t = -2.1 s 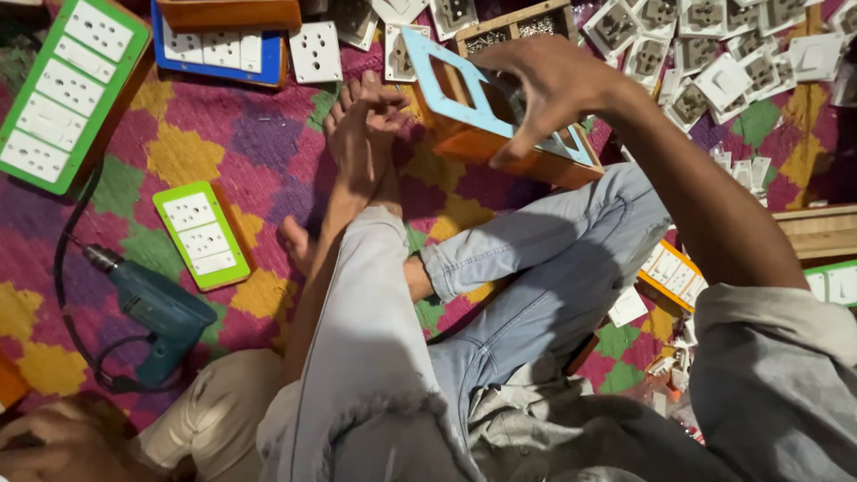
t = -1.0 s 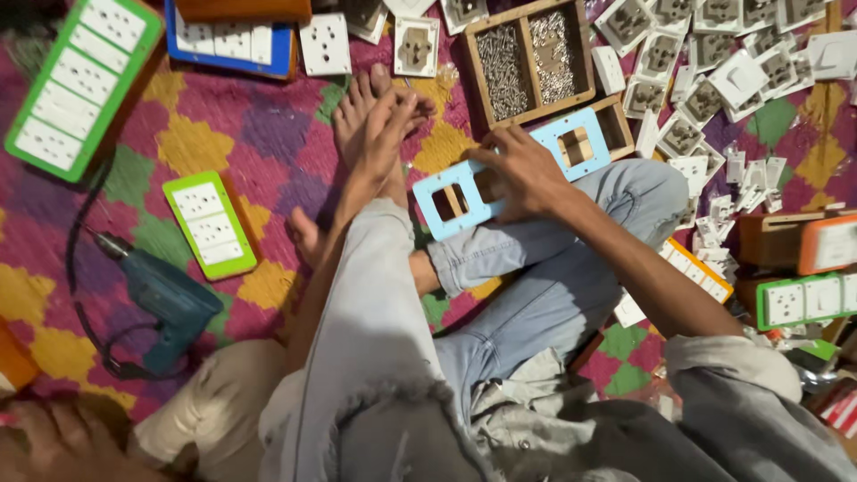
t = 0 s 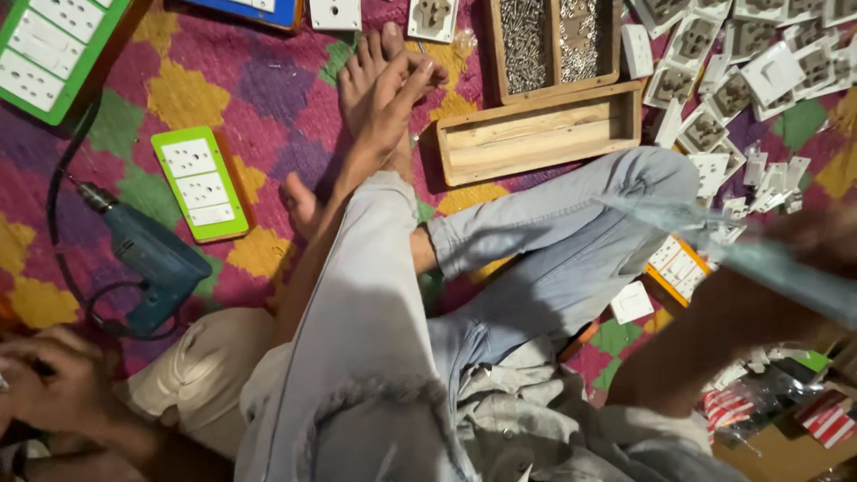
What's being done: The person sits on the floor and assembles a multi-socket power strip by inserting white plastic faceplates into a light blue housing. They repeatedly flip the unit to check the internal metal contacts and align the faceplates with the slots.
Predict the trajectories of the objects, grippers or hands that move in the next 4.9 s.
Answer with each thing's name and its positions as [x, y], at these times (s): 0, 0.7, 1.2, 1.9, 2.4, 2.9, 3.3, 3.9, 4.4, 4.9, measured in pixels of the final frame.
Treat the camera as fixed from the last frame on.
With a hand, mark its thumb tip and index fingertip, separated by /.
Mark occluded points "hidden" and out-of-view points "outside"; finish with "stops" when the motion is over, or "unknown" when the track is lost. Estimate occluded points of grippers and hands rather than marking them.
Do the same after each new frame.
light blue four-slot cover plate with cream back: [750, 258] hidden hidden [521, 119] [524, 119] [535, 121] stops
white square socket module: [637, 50] [637, 50] [637, 50] [639, 47] [666, 36] [465, 130] stops
left hand: [316, 124]/[323, 113] [418, 63]/[388, 36] [439, 68]/[405, 34] [457, 104]/[469, 104] [453, 88]/[398, 29] [461, 110]/[461, 78] [465, 134]/[472, 91] [462, 133]/[454, 93] stops

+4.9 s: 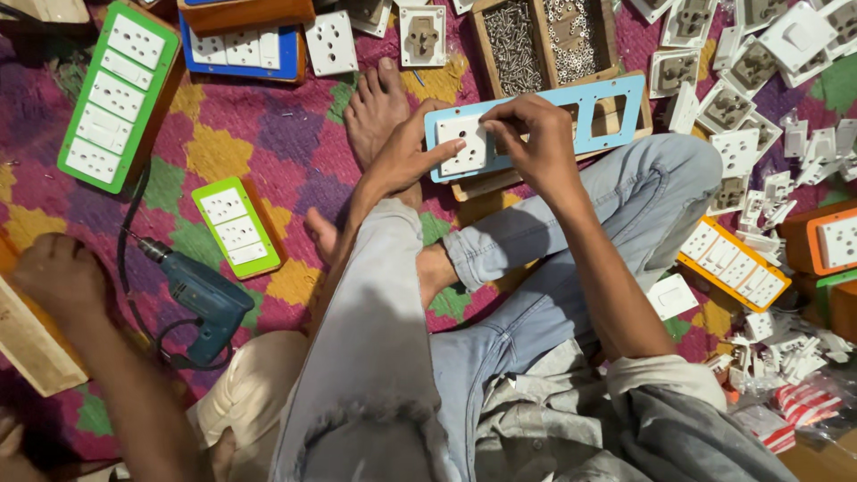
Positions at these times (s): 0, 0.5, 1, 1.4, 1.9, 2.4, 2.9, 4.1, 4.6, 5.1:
light blue four-slot cover plate with cream back: [536, 129] [529, 119] [551, 94] [564, 84] [459, 12] [424, 30] stops
white square socket module: [461, 145] [459, 137] [452, 122] [452, 119] [432, 110] [417, 111] [415, 108] [416, 114] stops
left hand: [462, 146]/[454, 115] [462, 141]/[450, 103] [466, 167]/[465, 85] [461, 159]/[460, 84] [436, 106]/[417, 63] [382, 93]/[425, 76] [381, 91]/[424, 69] [369, 87]/[418, 64] [360, 89]/[414, 70] [377, 88]/[416, 66]
right hand: [488, 125]/[489, 119] [482, 135]/[488, 80] [521, 156]/[495, 64] [529, 153]/[496, 60] [626, 1]/outside [561, 55]/[558, 49] [561, 52]/[568, 47] [446, 99]/[440, 86] stops

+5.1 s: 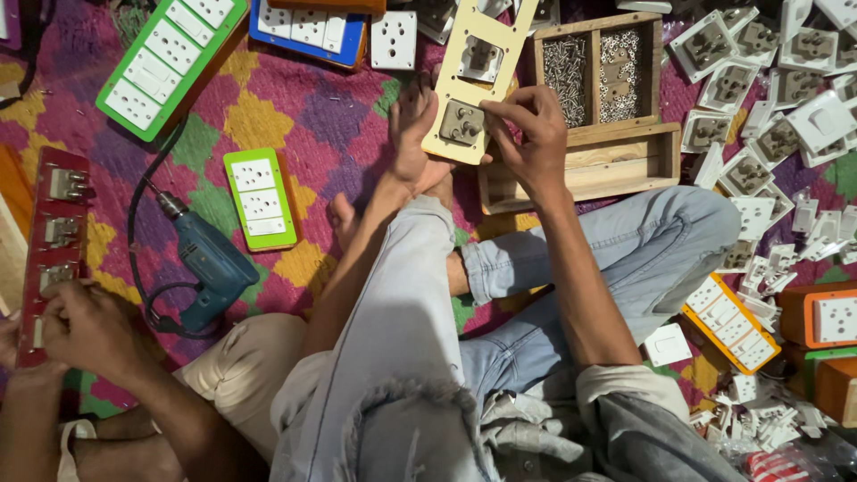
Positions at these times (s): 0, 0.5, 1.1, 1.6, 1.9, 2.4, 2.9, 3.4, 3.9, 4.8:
right hand: [491, 118]/[491, 101] [498, 116]/[507, 107] [501, 120]/[506, 107] [494, 121]/[494, 107] [491, 124]/[493, 109] [488, 130]/[491, 108] [493, 117]/[496, 108] [495, 117]/[498, 108] [499, 118]/[499, 109] [495, 119]/[507, 111]

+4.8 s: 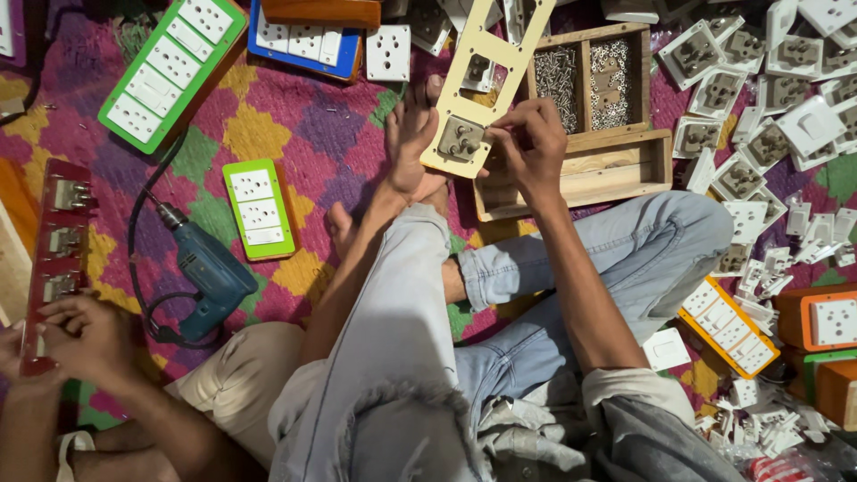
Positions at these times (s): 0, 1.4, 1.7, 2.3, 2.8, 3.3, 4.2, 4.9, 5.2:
light blue four-slot cover plate with cream back: [490, 51] [480, 49] [484, 50] [472, 84] [477, 98] [469, 104] [471, 96] stops
white square socket module: [461, 139] [452, 139] [461, 139] [496, 180] [492, 184] [479, 193] [481, 179] stops
left hand: [431, 112]/[458, 82] [414, 108]/[460, 90] [455, 148]/[442, 84] [489, 177]/[498, 143] [444, 204]/[450, 173] [172, 282]/[201, 268] [399, 178]/[400, 166] [465, 155]/[465, 145] [473, 151]/[471, 141]
right hand: [489, 127]/[501, 120] [483, 140]/[485, 119] [493, 138]/[493, 111] [550, 109]/[546, 98] [559, 115]/[560, 110] [565, 114]/[560, 96] [527, 158]/[530, 152] [511, 165]/[515, 159] [505, 167]/[509, 165]

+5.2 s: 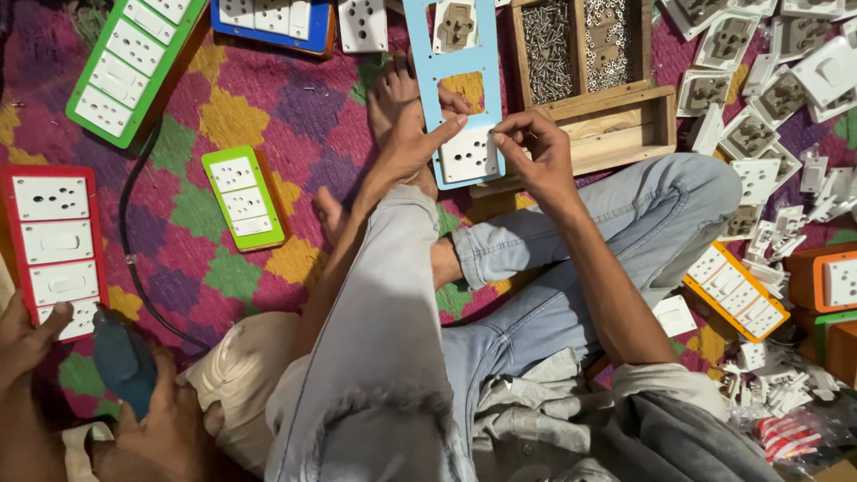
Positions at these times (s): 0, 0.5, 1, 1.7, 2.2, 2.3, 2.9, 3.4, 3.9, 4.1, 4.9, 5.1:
light blue four-slot cover plate with cream back: [457, 63] [457, 65] [443, 64] [469, 51] [465, 65] [464, 59] [508, 38] hidden hidden [520, 456] [491, 291] [492, 293]
white square socket module: [469, 153] [477, 155] [534, 161] outside outside outside outside hidden hidden [573, 351] [488, 212] [494, 218]
left hand: [462, 123]/[459, 112] [473, 137]/[465, 117] [462, 183]/[503, 110] [496, 83]/outside [420, 40]/[506, 16] [424, 43]/[507, 1] outside unknown
right hand: [496, 139]/[500, 136] [498, 129]/[515, 112] [559, 116]/[571, 97] [577, 48]/[578, 38] [548, 74]/[552, 65] [553, 61]/[557, 54] [595, 51]/[602, 34] [615, 25]/[627, 8] [606, 87]/[612, 76] [618, 158]/[625, 144] [533, 255]/[542, 241] [529, 254]/[539, 241]

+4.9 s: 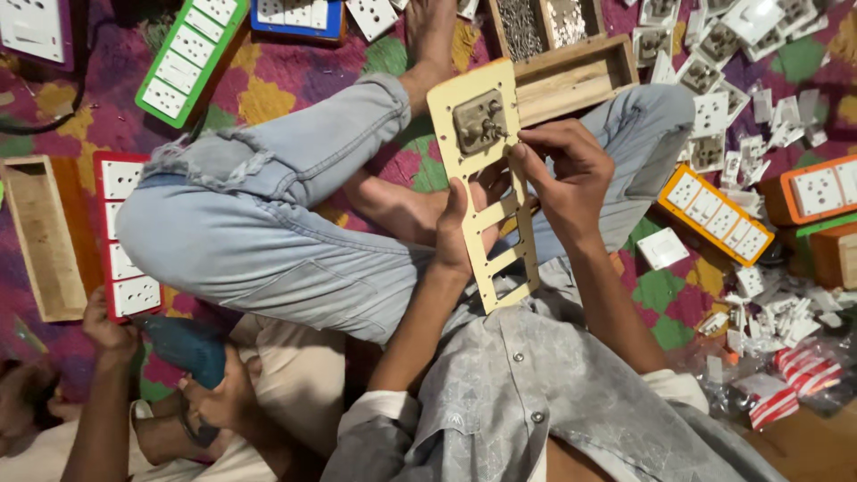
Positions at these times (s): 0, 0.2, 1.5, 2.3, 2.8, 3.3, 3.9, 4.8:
light blue four-slot cover plate with cream back: [490, 194] [491, 193] [486, 200] [484, 200] [490, 206] [486, 205] [473, 203] [371, 231]
white square socket module: [479, 122] [485, 124] [475, 132] [474, 132] [478, 137] [476, 136] [459, 131] [319, 155]
left hand: [451, 183]/[500, 145] [454, 186]/[507, 147] [443, 196]/[510, 155] [436, 195]/[495, 151] [437, 194]/[500, 156] [437, 197]/[495, 156] [483, 214]/[455, 166] outside
right hand: [520, 149]/[525, 133] [516, 145]/[522, 129] [507, 152]/[519, 136] [499, 157]/[529, 142] [500, 178]/[518, 151] [501, 180]/[523, 148] [510, 207]/[493, 179] [582, 266]/[633, 252]

